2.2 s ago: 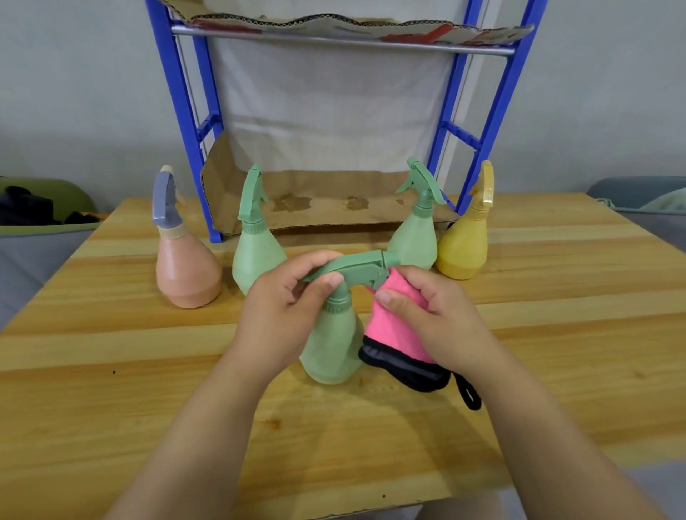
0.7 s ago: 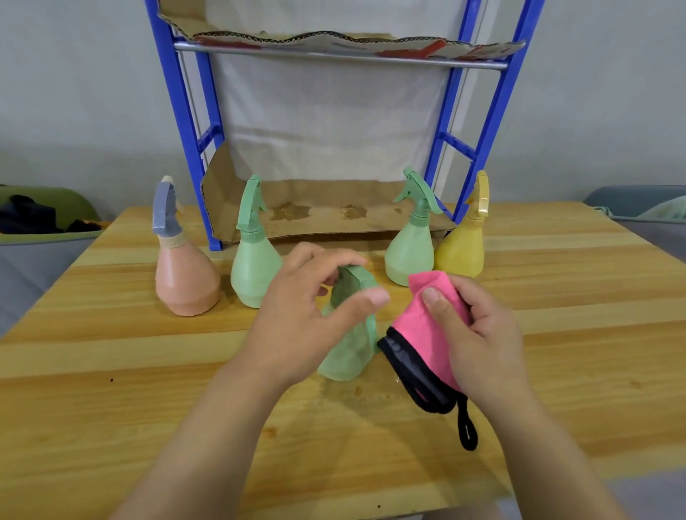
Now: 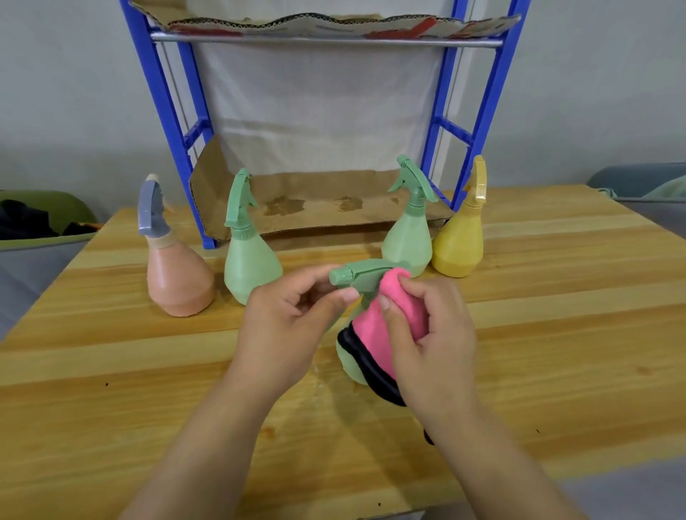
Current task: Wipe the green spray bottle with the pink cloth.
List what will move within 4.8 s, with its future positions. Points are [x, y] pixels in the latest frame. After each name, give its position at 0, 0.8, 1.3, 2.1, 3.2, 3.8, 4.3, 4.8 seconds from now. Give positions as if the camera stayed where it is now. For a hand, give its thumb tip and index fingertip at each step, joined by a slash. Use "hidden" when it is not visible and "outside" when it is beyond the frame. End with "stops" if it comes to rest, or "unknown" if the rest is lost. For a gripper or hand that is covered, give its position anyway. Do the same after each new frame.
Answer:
green spray bottle: [364, 316] [358, 315] [354, 317] [364, 306] [353, 316] [333, 332] [330, 334] [333, 353]
pink cloth with black trim: [384, 338] [356, 359] [370, 353] [380, 343] [370, 383] [342, 370] [347, 372] [373, 395]
left hand: [355, 290]/[365, 268] [336, 295]/[359, 275] [349, 299]/[362, 274] [379, 293]/[393, 270] [395, 307]/[379, 244] [344, 306]/[352, 281] [346, 308]/[344, 299] [331, 356]/[327, 307]
right hand: [386, 296]/[393, 280] [357, 329]/[351, 311] [373, 323]/[365, 304] [380, 295]/[378, 289] [364, 331]/[352, 335] [344, 329]/[347, 308] [346, 334]/[352, 301] [374, 361]/[370, 320]

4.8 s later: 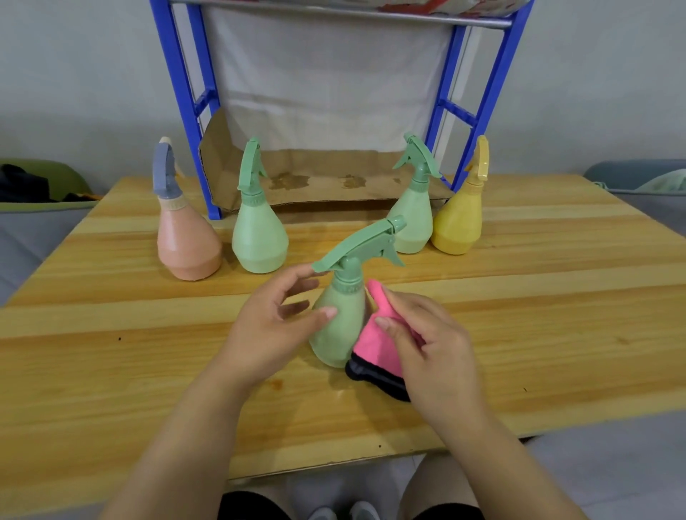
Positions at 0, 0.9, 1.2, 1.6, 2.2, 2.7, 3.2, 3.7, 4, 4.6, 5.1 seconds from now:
green spray bottle: [343, 306] [353, 271] [334, 235] [331, 229] [343, 232] [341, 227] [353, 229] [354, 228] [358, 226] [357, 233] [354, 234]
pink cloth with black trim: [378, 346] [371, 296] [357, 256] [357, 249] [369, 252] [368, 247] [372, 249] [373, 249] [387, 247] [378, 253] [379, 251]
left hand: [342, 307]/[339, 264] [367, 283]/[364, 250] [345, 251]/[331, 225] [329, 242]/[330, 228] [350, 262]/[338, 228] [336, 251]/[331, 227] [346, 259]/[338, 222] [354, 264]/[347, 222] [337, 247]/[342, 237] [351, 265]/[349, 231] [349, 262]/[347, 234]
right hand: [380, 317]/[377, 280] [378, 269]/[374, 230] [358, 227]/[352, 192] [353, 215]/[336, 197] [365, 214]/[354, 196] [367, 221]/[353, 195] [377, 218]/[369, 192] [378, 219]/[371, 191] [388, 225]/[369, 202] [383, 214]/[366, 197] [381, 221]/[367, 199]

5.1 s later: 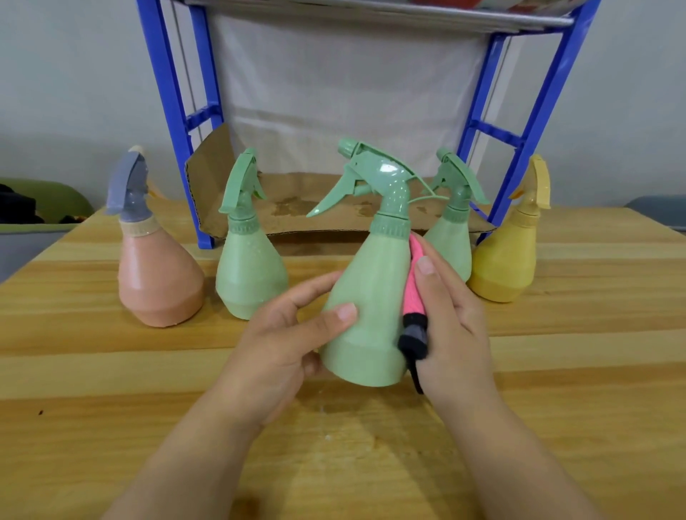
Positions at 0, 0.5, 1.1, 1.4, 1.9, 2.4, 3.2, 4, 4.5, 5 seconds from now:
green spray bottle: [376, 279] [382, 278] [373, 284] [366, 280] [316, 236] [334, 236] [342, 233] [336, 245] [350, 239] [321, 244]
pink cloth with black trim: [414, 306] [425, 304] [408, 310] [419, 307] [376, 293] [394, 297] [415, 320] [398, 302] [403, 309] [397, 309]
left hand: [370, 324]/[366, 277] [374, 323]/[371, 275] [379, 344]/[381, 280] [378, 342]/[372, 275] [327, 275]/[333, 251] [356, 293]/[348, 251] [359, 300]/[335, 246] [370, 297]/[362, 256] [354, 285]/[351, 251] [361, 301]/[336, 240]
right hand: [418, 261]/[397, 228] [425, 255]/[403, 224] [414, 264]/[389, 226] [407, 263]/[372, 238] [360, 292]/[388, 227] [399, 272]/[387, 229] [419, 253]/[373, 254] [398, 273]/[380, 232] [422, 264]/[390, 233] [410, 258]/[378, 228]

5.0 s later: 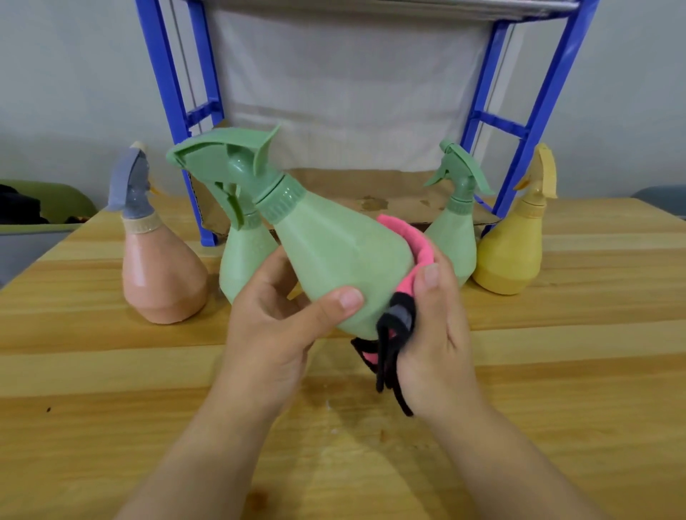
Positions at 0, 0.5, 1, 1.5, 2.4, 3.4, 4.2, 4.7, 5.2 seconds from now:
green spray bottle: [324, 236] [306, 225] [312, 232] [310, 253] [360, 277] [388, 226] stops
green spray bottle: [248, 248] [248, 248] [248, 248] [248, 248] [248, 248] [248, 248] [260, 247] [286, 264] [384, 323]
pink cloth with black trim: [401, 300] [376, 357] [382, 346] [417, 333] [447, 305] [450, 313] [408, 308] [411, 313] [438, 311]
left hand: [364, 290]/[338, 232] [360, 278]/[304, 212] [374, 291]/[315, 221] [353, 284]/[317, 243] [364, 307]/[326, 259] [372, 247]/[360, 224] [270, 235]/[213, 205] [290, 230]/[281, 213] [383, 285]/[372, 253]
right hand: [413, 248]/[381, 219] [395, 267]/[335, 286] [415, 265]/[361, 278] [428, 245]/[400, 290] [428, 278]/[435, 255] [414, 291]/[444, 282] [390, 309]/[395, 289] [383, 305]/[393, 271] [435, 268]/[433, 248]

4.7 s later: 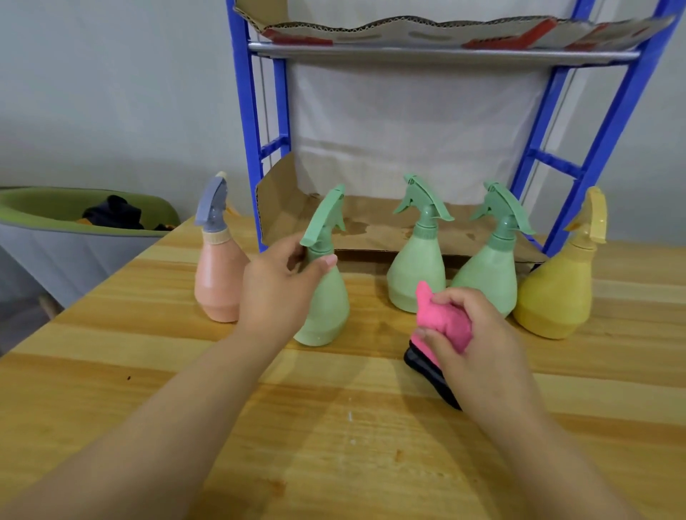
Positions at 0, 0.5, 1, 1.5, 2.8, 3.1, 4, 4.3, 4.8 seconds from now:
green spray bottle: [322, 281] [383, 332] [383, 329] [382, 333] [378, 325] [375, 325] [369, 328] [377, 331] [376, 335]
pink cloth with black trim: [437, 341] [464, 343] [462, 327] [426, 280] [422, 309] [405, 301] [403, 337] [424, 315] [427, 322]
left hand: [333, 252]/[327, 237] [409, 310]/[401, 280] [399, 302]/[395, 280] [393, 312]/[391, 294] [370, 281]/[391, 254] [369, 272]/[391, 257] [381, 292]/[388, 255] [386, 295]/[394, 250] [383, 294]/[394, 258]
right hand: [411, 330]/[423, 299] [466, 300]/[463, 281] [473, 265]/[459, 261] [406, 245]/[385, 228] [399, 280]/[397, 256] [394, 284]/[392, 265] [386, 298]/[390, 259] [415, 270]/[422, 239] [417, 267]/[414, 244]

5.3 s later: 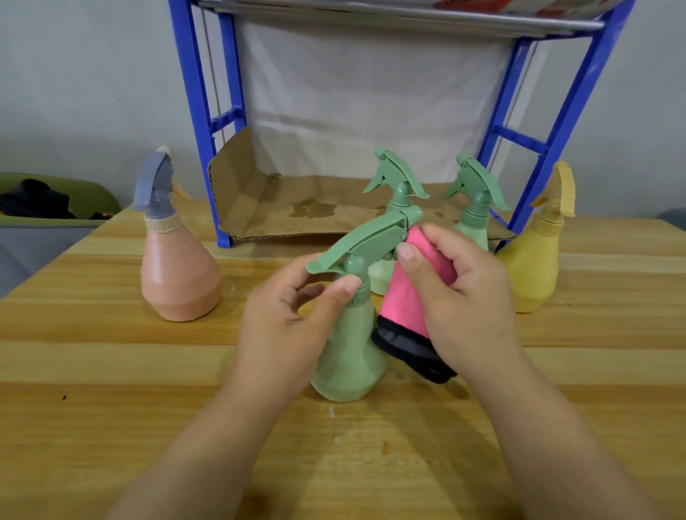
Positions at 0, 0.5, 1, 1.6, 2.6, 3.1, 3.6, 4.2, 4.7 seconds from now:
green spray bottle: [352, 322] [346, 317] [354, 307] [370, 299] [356, 309] [354, 313] [365, 314] [368, 317] [360, 317]
pink cloth with black trim: [413, 307] [440, 342] [425, 345] [417, 312] [371, 327] [370, 348] [405, 332] [406, 342] [390, 351]
left hand: [369, 279]/[372, 252] [343, 269]/[340, 254] [345, 261]/[352, 227] [354, 263]/[365, 245] [336, 279]/[362, 259] [341, 286]/[357, 263] [352, 288]/[367, 251] [386, 299]/[393, 269] [351, 274]/[382, 270]
right hand: [394, 244]/[393, 241] [410, 285]/[391, 273] [395, 299]/[381, 278] [413, 262]/[418, 223] [365, 284]/[362, 261] [359, 306]/[357, 298] [409, 276]/[411, 260] [399, 276]/[379, 265] [375, 285]/[376, 277]

